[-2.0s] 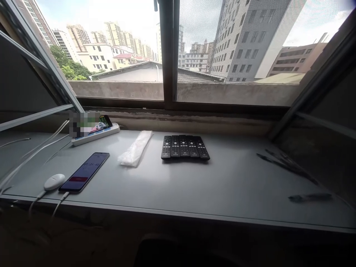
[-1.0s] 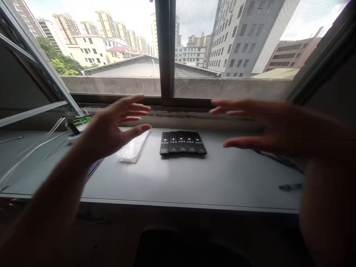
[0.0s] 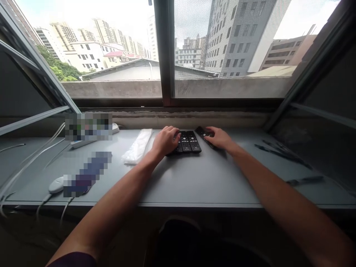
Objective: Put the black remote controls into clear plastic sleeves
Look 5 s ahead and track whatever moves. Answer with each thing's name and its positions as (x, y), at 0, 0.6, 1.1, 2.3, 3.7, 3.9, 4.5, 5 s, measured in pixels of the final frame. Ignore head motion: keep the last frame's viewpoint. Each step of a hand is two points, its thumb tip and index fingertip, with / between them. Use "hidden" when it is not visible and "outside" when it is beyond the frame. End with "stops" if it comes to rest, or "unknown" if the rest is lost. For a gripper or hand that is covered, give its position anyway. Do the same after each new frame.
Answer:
clear plastic sleeve: (137, 146) (141, 143) (144, 140) (144, 142) (183, 134) (181, 130) (176, 122) (174, 127)
left hand: (180, 134)/(180, 133) (152, 132)/(148, 131) (150, 136)/(145, 136) (148, 137)/(143, 139) (176, 121)/(175, 124) (168, 119)/(168, 122) (171, 121)/(171, 120) (175, 125)/(175, 126)
right hand: (205, 137)/(205, 128) (201, 138)/(205, 133) (200, 138)/(204, 136) (202, 137)/(205, 137) (184, 144)/(183, 130) (187, 140)/(187, 137) (191, 133)/(191, 132) (196, 132)/(192, 125)

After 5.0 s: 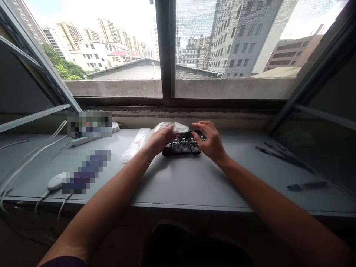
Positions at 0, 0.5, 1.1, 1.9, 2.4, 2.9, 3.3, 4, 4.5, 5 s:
black remote control: (203, 137) (203, 137) (203, 137) (203, 137) (203, 137) (203, 137) (203, 137) (204, 138) (204, 135) (202, 130)
clear plastic sleeve: (172, 128) (172, 128) (172, 130) (169, 131) (165, 131) (164, 131) (162, 127) (158, 129) stops
left hand: (174, 126)/(174, 126) (176, 127)/(176, 128) (175, 125)/(176, 127) (161, 120)/(169, 121) (148, 120)/(156, 117) (143, 121)/(152, 117) (165, 118)/(170, 120) (162, 123)/(165, 121) stops
right hand: (195, 133)/(191, 126) (189, 137)/(186, 132) (189, 138)/(184, 138) (182, 153)/(176, 137) (181, 153)/(175, 134) (182, 150)/(175, 135) (185, 143)/(179, 128) (197, 134)/(197, 130) (202, 140)/(205, 137) (205, 125)/(196, 126)

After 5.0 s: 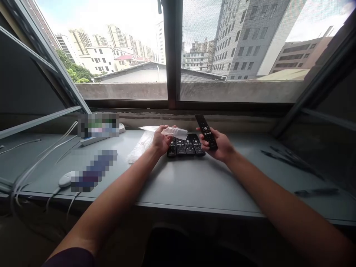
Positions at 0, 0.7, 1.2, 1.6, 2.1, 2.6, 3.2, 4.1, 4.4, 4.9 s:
black remote control: (206, 132) (209, 131) (207, 134) (207, 135) (200, 140) (203, 135) (208, 137) (203, 137) (204, 130) (200, 131)
right hand: (210, 128)/(200, 128) (210, 127)/(203, 128) (208, 130)/(202, 129) (208, 131)/(201, 130) (201, 133)/(194, 135) (204, 129)/(199, 132) (208, 128)/(201, 130) (202, 135)/(201, 134) (199, 136)/(200, 129) (196, 137)/(195, 134)

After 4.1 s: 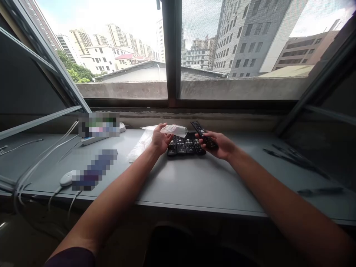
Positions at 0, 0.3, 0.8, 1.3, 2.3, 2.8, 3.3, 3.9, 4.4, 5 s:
black remote control: (204, 136) (204, 128) (200, 130) (197, 132) (192, 140) (182, 132) (179, 132) (166, 125) stops
clear plastic sleeve: (166, 130) (166, 130) (166, 130) (158, 127) (164, 125) (160, 120) (168, 124) (162, 123) (164, 123) (167, 123)
right hand: (203, 134)/(202, 132) (200, 134)/(200, 128) (196, 136)/(195, 133) (201, 130)/(197, 134) (194, 139)/(191, 140) (190, 143)/(195, 148) (189, 144)/(190, 144) (192, 138)/(190, 127) (192, 140)/(190, 126) (191, 141)/(190, 124)

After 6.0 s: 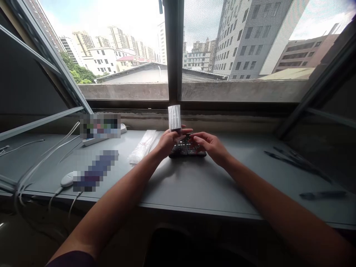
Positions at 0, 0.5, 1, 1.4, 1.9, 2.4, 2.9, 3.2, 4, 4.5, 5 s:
black remote control: (176, 126) (177, 127) (178, 130) (180, 131) (183, 130) (182, 137) (189, 136) (189, 137) (184, 133) (187, 137) (208, 132)
clear plastic sleeve: (176, 125) (177, 127) (177, 129) (180, 131) (183, 132) (182, 136) (189, 135) (189, 135) (183, 131) (187, 136) (208, 131)
left hand: (182, 135)/(185, 128) (187, 140)/(192, 129) (181, 125)/(187, 126) (185, 129)/(191, 131) (187, 129)/(196, 131) (184, 128)/(193, 137) (190, 130)/(198, 141) (190, 131)/(197, 140) (187, 129)/(190, 129) (192, 138)/(192, 130) (176, 123)/(179, 124)
right hand: (193, 138)/(190, 137) (189, 144)/(183, 136) (191, 142)/(187, 144) (188, 146)/(186, 139) (184, 151)/(184, 158) (187, 155)/(185, 160) (193, 146)/(195, 156) (192, 146)/(195, 154) (197, 136)/(195, 131) (190, 143)/(194, 129) (206, 133)/(208, 129)

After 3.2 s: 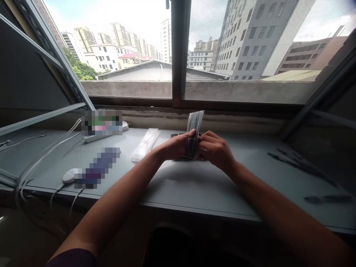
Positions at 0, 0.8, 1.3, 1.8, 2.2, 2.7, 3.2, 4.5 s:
black remote control: (193, 136) (187, 132) (191, 136) (211, 132) (210, 144) (210, 145) hidden hidden
clear plastic sleeve: (193, 134) (187, 130) (190, 135) (211, 131) (210, 144) (210, 144) hidden hidden
clear plastic sleeve: hidden hidden hidden (145, 144) (145, 144) (145, 144) (145, 144) (160, 120)
left hand: (194, 130)/(201, 140) (190, 128)/(194, 128) (196, 138)/(196, 129) (179, 122)/(182, 123) (179, 125)/(182, 128) (179, 126)/(179, 126) (173, 130)/(174, 128) (157, 116)/(156, 120)
right hand: (196, 146)/(198, 153) (201, 135)/(199, 130) (193, 142)/(197, 128) (209, 133)/(211, 129) (209, 146)/(211, 145) (210, 139)/(211, 138) (195, 159)/(192, 141) (195, 147)/(193, 136)

